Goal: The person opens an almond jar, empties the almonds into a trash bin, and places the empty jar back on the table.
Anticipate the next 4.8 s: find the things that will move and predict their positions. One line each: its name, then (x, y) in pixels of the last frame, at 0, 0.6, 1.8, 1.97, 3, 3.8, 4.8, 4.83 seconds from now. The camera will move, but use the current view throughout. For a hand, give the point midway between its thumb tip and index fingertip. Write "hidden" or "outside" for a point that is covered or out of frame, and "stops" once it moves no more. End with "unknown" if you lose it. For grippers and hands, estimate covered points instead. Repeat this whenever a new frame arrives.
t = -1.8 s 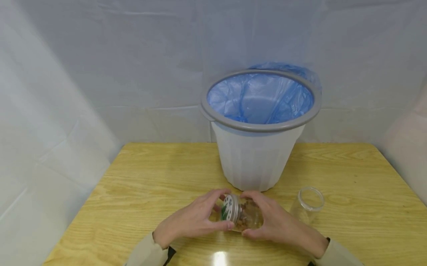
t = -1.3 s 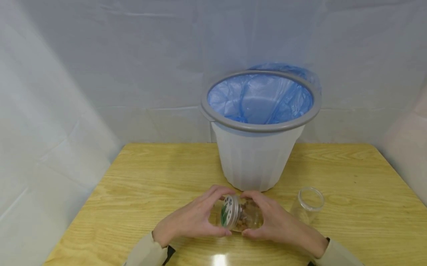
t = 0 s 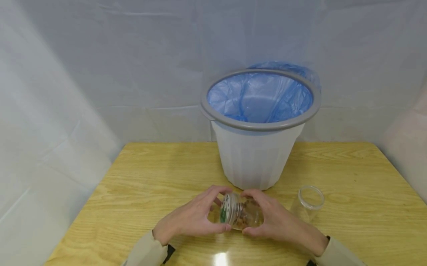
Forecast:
clear plastic almond jar: (247, 212) (244, 212) (242, 212) (242, 212) (241, 212) (242, 213) (253, 209) (255, 208)
round jar lid with green label and white liner: (228, 209) (223, 209) (204, 204) stops
pile of brown almonds: (242, 215) (239, 214) (236, 214) (236, 214) (235, 214) (236, 214) (244, 206) (246, 205)
left hand: (227, 205) (223, 204) (205, 200) (203, 202) (200, 201) (196, 135) (224, 129) (225, 129)
right hand: (235, 210) (235, 210) (235, 209) (235, 209) (235, 208) (233, 210) (245, 208) (247, 206)

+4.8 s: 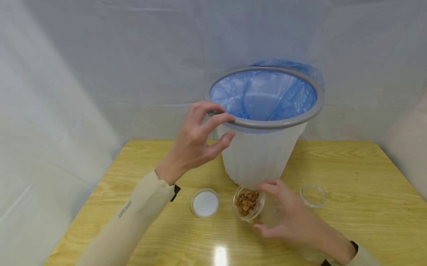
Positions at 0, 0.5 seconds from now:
clear plastic almond jar: (257, 205) (290, 186)
pile of brown almonds: (248, 202) (279, 183)
right hand: (249, 204) (285, 187)

